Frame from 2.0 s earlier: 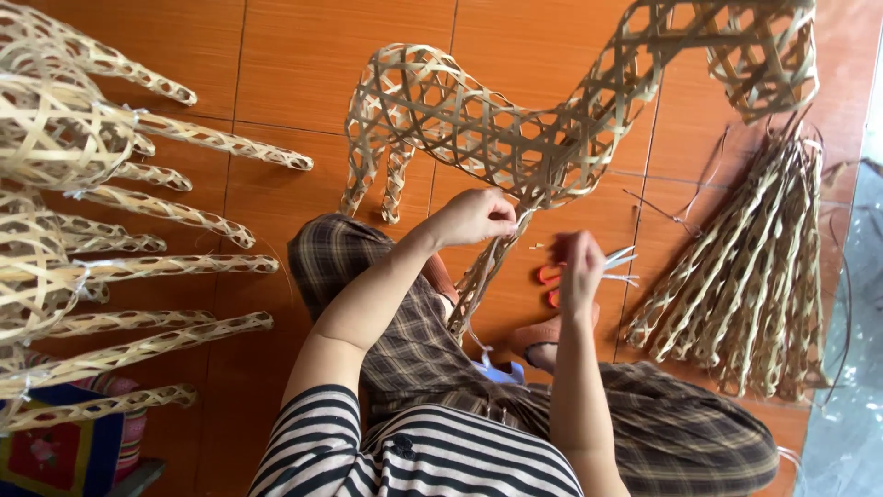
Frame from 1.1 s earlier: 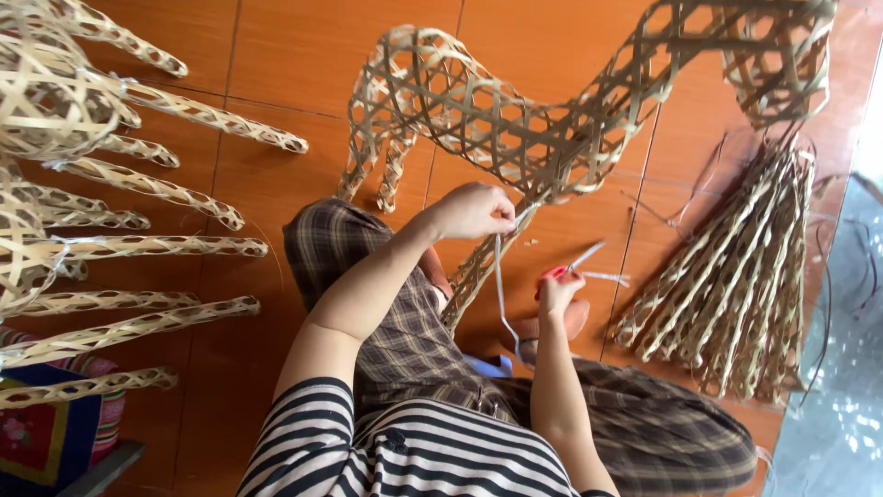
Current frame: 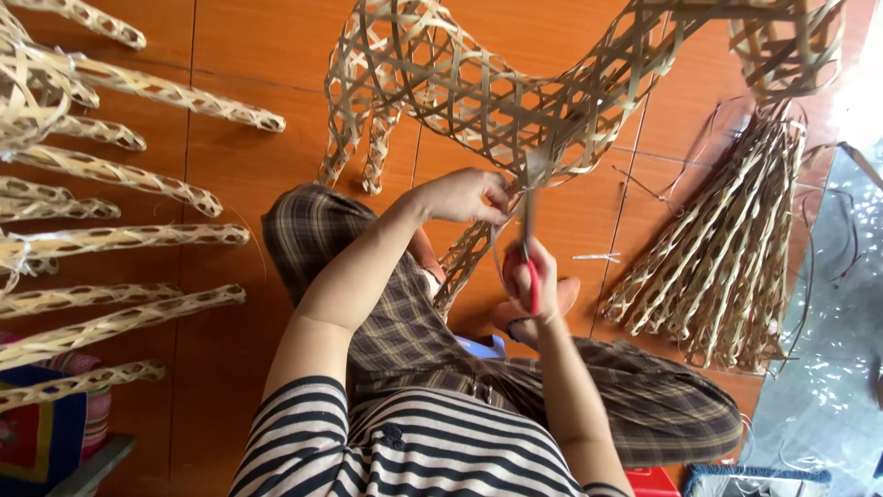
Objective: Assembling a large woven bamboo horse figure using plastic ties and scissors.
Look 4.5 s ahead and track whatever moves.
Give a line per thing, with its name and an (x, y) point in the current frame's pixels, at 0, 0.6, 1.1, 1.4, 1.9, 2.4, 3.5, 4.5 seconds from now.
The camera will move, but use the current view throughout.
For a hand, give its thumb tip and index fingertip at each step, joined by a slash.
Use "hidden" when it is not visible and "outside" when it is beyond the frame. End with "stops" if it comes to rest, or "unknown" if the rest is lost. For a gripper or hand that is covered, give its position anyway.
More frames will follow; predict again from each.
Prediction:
woven bamboo horse figure: (541, 117) (546, 118) (546, 119) (538, 121) (534, 94) (544, 42) (513, 52) (520, 40)
red-handled scissors: (528, 242) (600, 251) (616, 249) stops
white plastic tie strip: (497, 255) (497, 276) (550, 225) (501, 228) hidden hidden hidden hidden
left hand: (504, 223)/(500, 223) (505, 224)/(504, 217) (511, 225)/(512, 216) (517, 185)/(510, 178) (557, 159)/(576, 77) (573, 123)/(573, 50) (582, 90)/(572, 86) (593, 66)/(595, 58)
right hand: (522, 257)/(509, 250) (560, 236)/(560, 230) (531, 231)/(517, 234) (472, 248)/(489, 217) (532, 213)/(530, 187) (528, 164)/(550, 147) (515, 160)/(537, 148) (528, 155)/(541, 143)

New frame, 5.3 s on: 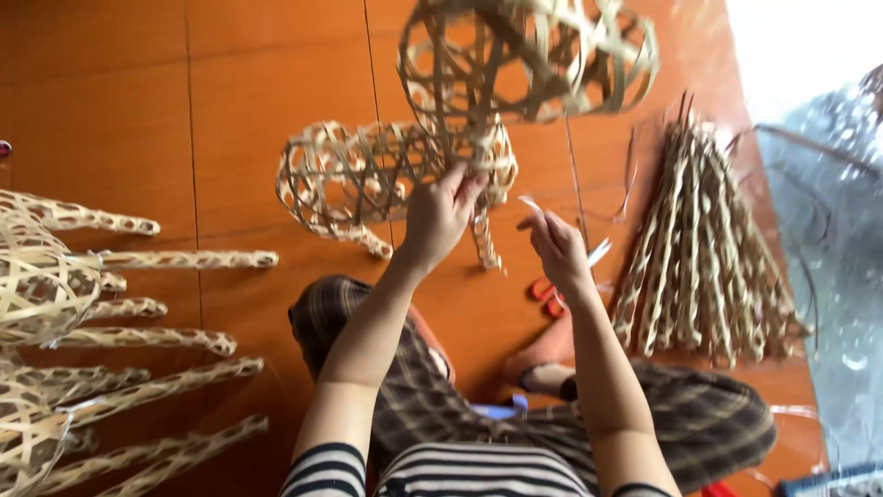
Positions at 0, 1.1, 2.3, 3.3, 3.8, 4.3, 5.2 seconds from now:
woven bamboo horse figure: (439, 155) (438, 163) (445, 161) (450, 164) (445, 165) stops
white plastic tie strip: (535, 210) (607, 308) (494, 197) (494, 195) (499, 272) (486, 204) (480, 206)
left hand: (481, 176)/(479, 177) (482, 182)/(484, 172) (484, 186)/(484, 177) (483, 192)/(489, 171) (475, 185)/(477, 167) (468, 184)/(470, 177) (470, 220)/(452, 205)
right hand: (532, 218)/(521, 227) (493, 206)/(506, 197) (495, 195)/(499, 182) (494, 197)/(510, 182) (497, 205)/(513, 191) (486, 213)/(496, 190) (515, 196)/(519, 192)

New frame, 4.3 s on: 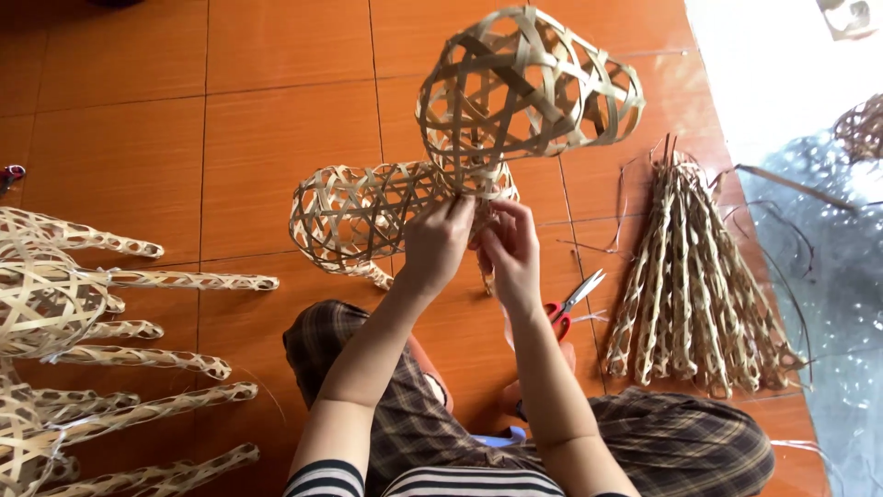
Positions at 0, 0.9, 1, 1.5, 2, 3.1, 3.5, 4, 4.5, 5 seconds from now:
white plastic tie strip: (486, 221) (479, 223) (485, 225) (501, 230) (481, 281) (476, 316) (462, 293) (469, 291) (465, 272) (500, 297)
left hand: (468, 202)/(470, 195) (470, 236)/(453, 222) (460, 236)/(446, 224) (505, 236)/(494, 229) (492, 247)/(492, 239) (486, 242)/(478, 238) (483, 223)/(479, 221) (466, 227)/(458, 234) (491, 233)/(492, 227) (485, 212)/(487, 213)
right hand: (485, 230)/(495, 208) (513, 214)/(517, 211) (516, 213)/(519, 209) (511, 223)/(509, 224) (507, 238)/(495, 222) (502, 254)/(501, 240) (494, 230)/(488, 213) (512, 212)/(518, 210) (507, 227)/(510, 228) (501, 216)/(507, 207)

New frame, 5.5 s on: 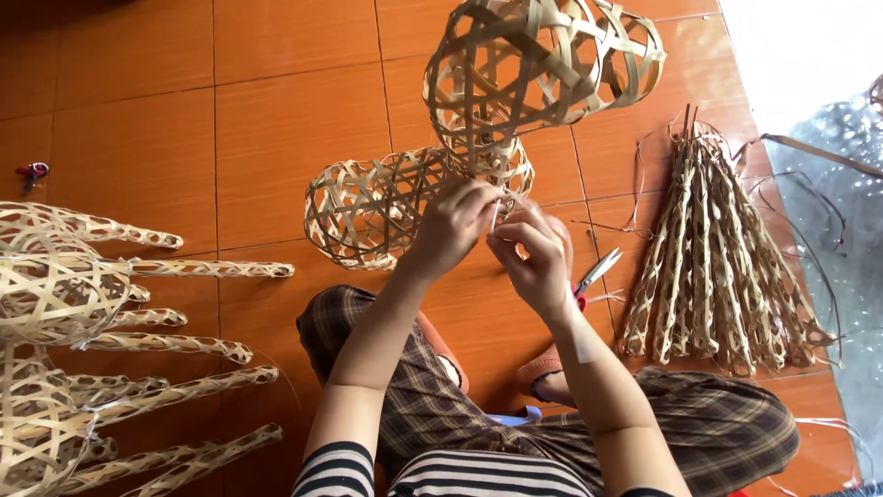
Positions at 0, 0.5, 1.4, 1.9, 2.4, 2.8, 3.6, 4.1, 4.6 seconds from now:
woven bamboo horse figure: (453, 168) (454, 168) (449, 169) (449, 172) (450, 175) (449, 179) (449, 181) (445, 155) (459, 149)
red-handled scissors: (579, 289) (579, 289) (579, 289) (579, 289) (579, 289) (579, 289) (579, 289) (512, 290) (543, 278)
white plastic tie strip: (495, 218) (486, 235) (489, 208) (499, 203) (494, 204) (497, 198) (488, 218) (467, 201) (449, 294)
left hand: (497, 206)/(497, 196) (499, 208)/(504, 196) (479, 194)/(473, 187) (486, 211)/(480, 205) (482, 230)/(478, 238) (484, 227)/(487, 221) (484, 230)/(476, 221) (468, 213)/(471, 193) (477, 203)/(468, 200)
right hand: (495, 240)/(500, 236) (509, 196)/(513, 187) (495, 210)/(488, 202) (507, 196)/(506, 188) (516, 178)/(517, 166) (516, 180)/(518, 166) (495, 285)/(491, 285) (535, 300)/(555, 288) (549, 280)/(566, 278)

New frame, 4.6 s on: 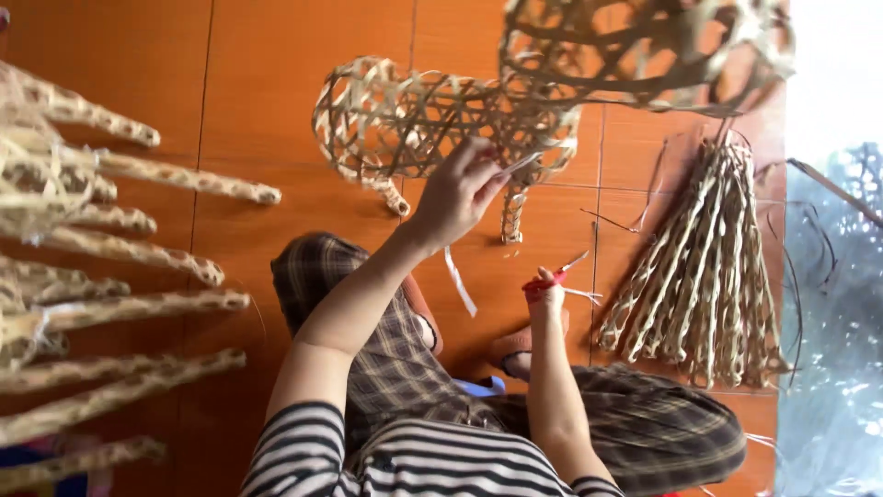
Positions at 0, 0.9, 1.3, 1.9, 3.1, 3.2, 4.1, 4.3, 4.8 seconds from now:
woven bamboo horse figure: (497, 117) (477, 111) (486, 102) (470, 106) (522, 117) stops
red-handled scissors: (556, 276) (585, 206) (619, 223) (585, 217) (615, 250) stops
white plastic tie strip: (455, 273) (466, 265) (457, 269) (441, 279) (485, 281) (497, 299) (561, 216) (537, 202) (559, 240)
left hand: (506, 182)/(496, 177) (473, 194)/(487, 181) (471, 189)/(469, 178) (463, 196)/(461, 185) (516, 218)/(514, 219) (532, 237)/(530, 235) (504, 246)/(508, 226) (553, 249)/(580, 227) (515, 238)/(518, 234)
right hand: (546, 270)/(561, 271) (545, 226)/(514, 204) (537, 219)/(507, 220) (525, 226)/(503, 207) (561, 245)/(558, 236) (550, 242)/(545, 221) (588, 246)/(582, 251) (570, 245)/(566, 251) (619, 263)/(610, 248)

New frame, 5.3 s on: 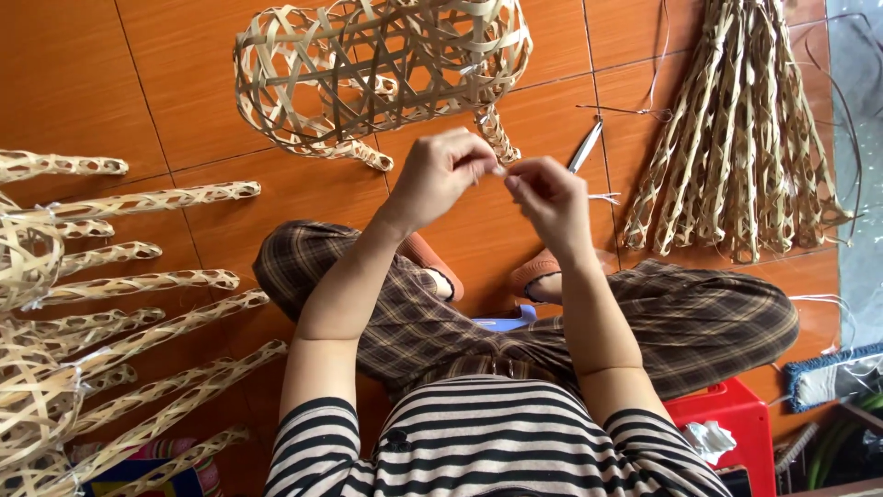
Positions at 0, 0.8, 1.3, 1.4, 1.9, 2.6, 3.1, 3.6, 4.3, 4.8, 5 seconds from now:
woven bamboo horse figure: (421, 55) (412, 60) (425, 70) (429, 70) (429, 72) (422, 104) (433, 101) (446, 115) (484, 111) (491, 114) (497, 119)
white plastic tie strip: (499, 168) (513, 125) (494, 116) (495, 112) (491, 122) (483, 119) (505, 139) (494, 177) (500, 145) (509, 149) (467, 165)
left hand: (493, 164)/(492, 159) (477, 100)/(473, 92) (474, 119)/(476, 116) (473, 122)/(477, 113) (453, 127)/(470, 81) (453, 143)/(454, 132) (495, 149)/(487, 140) (501, 172)/(493, 160) (501, 151)/(498, 147) (481, 138)/(475, 143) (502, 160)/(486, 170)
right hand: (506, 182)/(507, 180) (534, 145)/(539, 154) (503, 115)/(513, 83) (500, 119)/(502, 88) (490, 128)/(477, 121) (491, 150)/(489, 116) (508, 163)/(537, 103) (509, 158)/(501, 131) (515, 159)/(508, 128) (535, 166)/(542, 167) (555, 161)/(564, 161)

